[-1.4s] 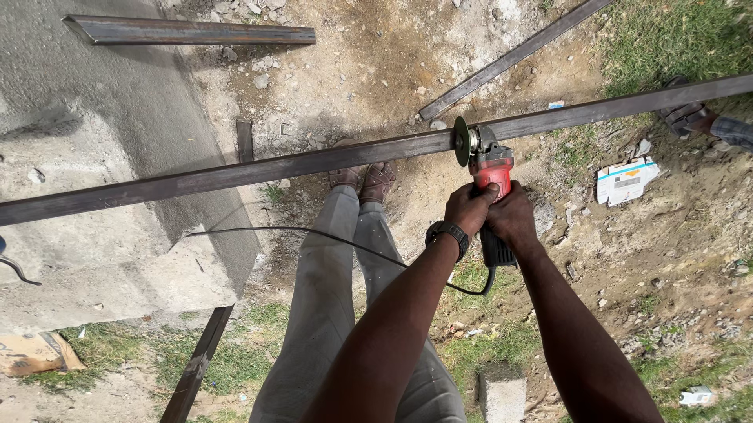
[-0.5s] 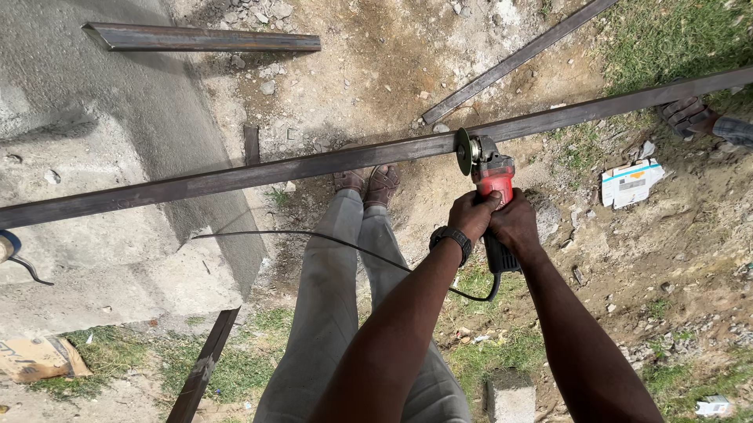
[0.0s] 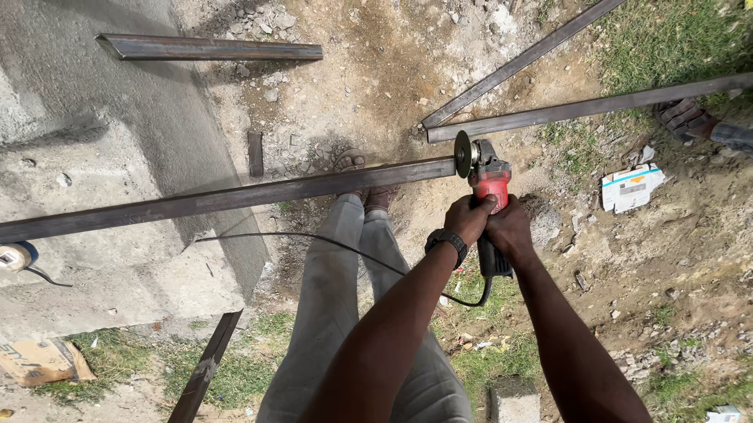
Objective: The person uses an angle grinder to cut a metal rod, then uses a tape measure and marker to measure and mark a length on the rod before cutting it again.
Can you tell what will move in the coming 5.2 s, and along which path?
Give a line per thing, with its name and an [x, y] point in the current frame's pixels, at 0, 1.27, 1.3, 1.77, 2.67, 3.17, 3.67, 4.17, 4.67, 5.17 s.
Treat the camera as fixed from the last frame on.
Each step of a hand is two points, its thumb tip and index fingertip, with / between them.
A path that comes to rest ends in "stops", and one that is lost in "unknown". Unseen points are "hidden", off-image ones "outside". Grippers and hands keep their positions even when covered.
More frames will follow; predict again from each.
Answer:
red and black angle grinder: [491, 195] outside outside hidden hidden hidden hidden hidden hidden hidden
blue and white tape measure: [15, 256] [15, 256] [15, 256] hidden hidden [239, 248] [239, 287] [294, 253] [289, 209] [221, 189]
long square metal tube: [235, 197] [235, 197] [235, 197] [235, 197] [235, 197] [235, 197] [196, 225] [196, 203] [153, 211] [153, 211]
small marker: hidden hidden hidden hidden hidden [279, 240] [327, 227] [380, 212] [437, 196] hidden
left hand: [496, 197]/[487, 200] outside outside outside [204, 254]/[205, 225] [233, 248]/[217, 216] [235, 261]/[243, 254] [337, 260]/[309, 217] [323, 214]/[317, 190] [253, 184]/[245, 185]
right hand: [480, 212]/[495, 204] outside outside outside [230, 240]/[229, 239] [294, 228]/[290, 225] [294, 188]/[290, 198] [490, 123]/[483, 139] [432, 197]/[440, 198] [561, 102]/[567, 106]

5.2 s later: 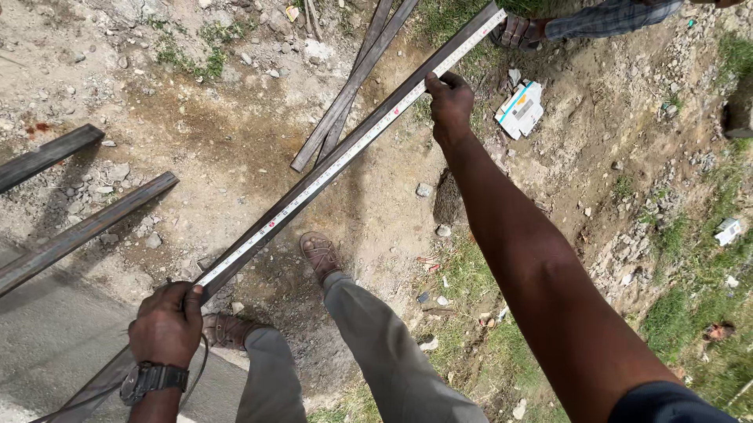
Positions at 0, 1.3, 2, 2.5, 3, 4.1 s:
blue and white tape measure: [186, 298] [206, 272] [94, 350] [99, 341] [147, 297] [189, 270]
small marker: hidden hidden [147, 274] [161, 248] [272, 171] hidden
left hand: [194, 288]/[189, 292] [207, 265]/[209, 264] [99, 347]/[100, 348] [106, 335]/[99, 330] [157, 293]/[152, 293] [198, 266]/[190, 265]
right hand: [431, 74]/[442, 73] [418, 97]/[421, 81] [163, 325]/[128, 297] [186, 298]/[166, 275] [261, 211]/[239, 193] [283, 202]/[285, 197]

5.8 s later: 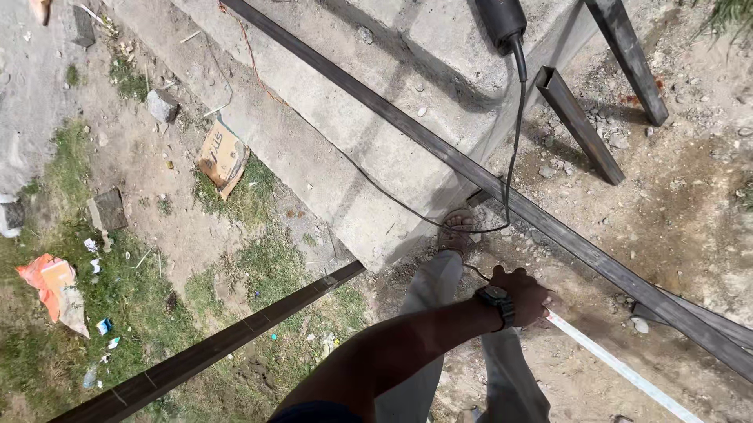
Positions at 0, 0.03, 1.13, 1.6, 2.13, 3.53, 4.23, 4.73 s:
red and black angle grinder: [499, 16] [499, 16] hidden [503, 34] outside [640, 391] stops
blue and white tape measure: [532, 305] [523, 304] [413, 102] stops
left hand: [541, 318]/[531, 308] [528, 316]/[518, 308] [359, 132]/[326, 126] [491, 179]/[465, 124] outside [664, 399]/[653, 389] stops

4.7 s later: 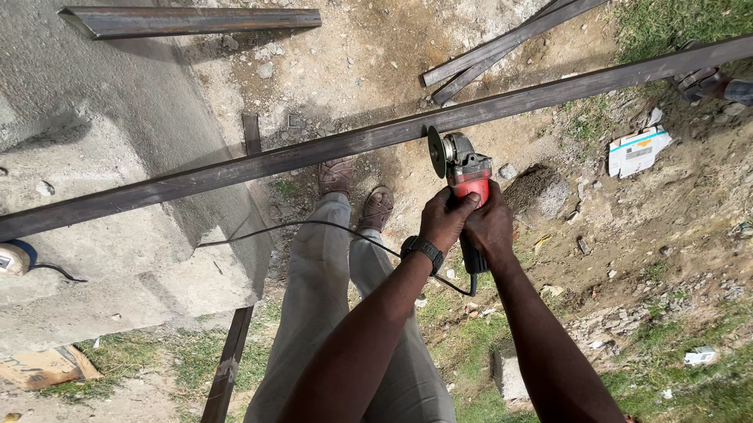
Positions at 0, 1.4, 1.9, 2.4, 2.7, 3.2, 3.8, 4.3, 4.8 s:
left hand: [477, 197]/[470, 190] [472, 200]/[466, 193] [472, 196]/[465, 190] [472, 191]/[466, 186] stops

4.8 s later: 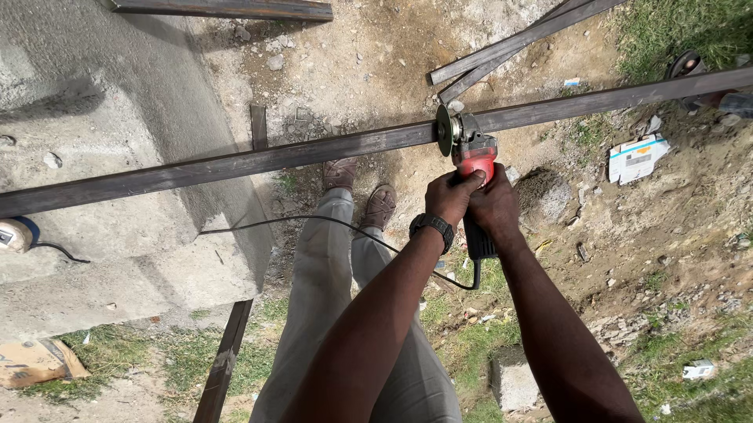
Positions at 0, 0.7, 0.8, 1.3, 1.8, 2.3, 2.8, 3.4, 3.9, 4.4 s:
red and black angle grinder: [475, 173] [476, 188] [478, 184] [475, 198] [474, 199] [475, 189] [474, 188] [475, 189] [473, 201] [489, 221]
left hand: [482, 176]/[476, 175] [484, 191]/[477, 189] [485, 187]/[477, 185] [481, 204]/[473, 201] [481, 204]/[474, 201] [484, 193]/[473, 190] [482, 193]/[473, 191] [483, 193]/[473, 191] [480, 206]/[472, 203] [495, 237]/[476, 213]
right hand: [462, 184]/[483, 173] [464, 199]/[484, 186] [466, 193]/[486, 182] [464, 207]/[482, 199] [464, 206]/[482, 198] [465, 198]/[483, 186] [464, 200]/[481, 188] [464, 197]/[482, 188] [462, 212]/[479, 201] [476, 226]/[486, 213]

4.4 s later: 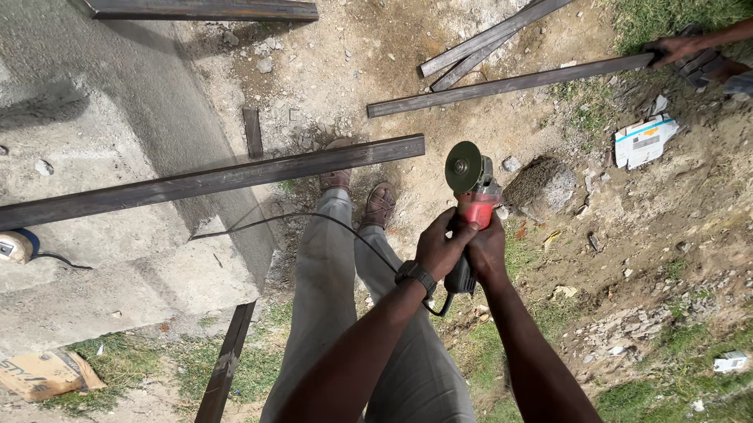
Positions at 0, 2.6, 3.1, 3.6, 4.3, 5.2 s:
red and black angle grinder: [474, 215] [246, 229] [246, 229] [246, 229] [212, 145] [221, 176]
blue and white tape measure: [13, 247] outside hidden hidden [187, 242] [200, 254]
short square metal tube: [512, 83] [512, 83] [512, 83] [512, 83] [512, 83] [419, 176]
left hand: [479, 229]/[460, 207] outside outside [67, 367]/[48, 346] [166, 272]/[176, 247] [200, 277]/[206, 262]

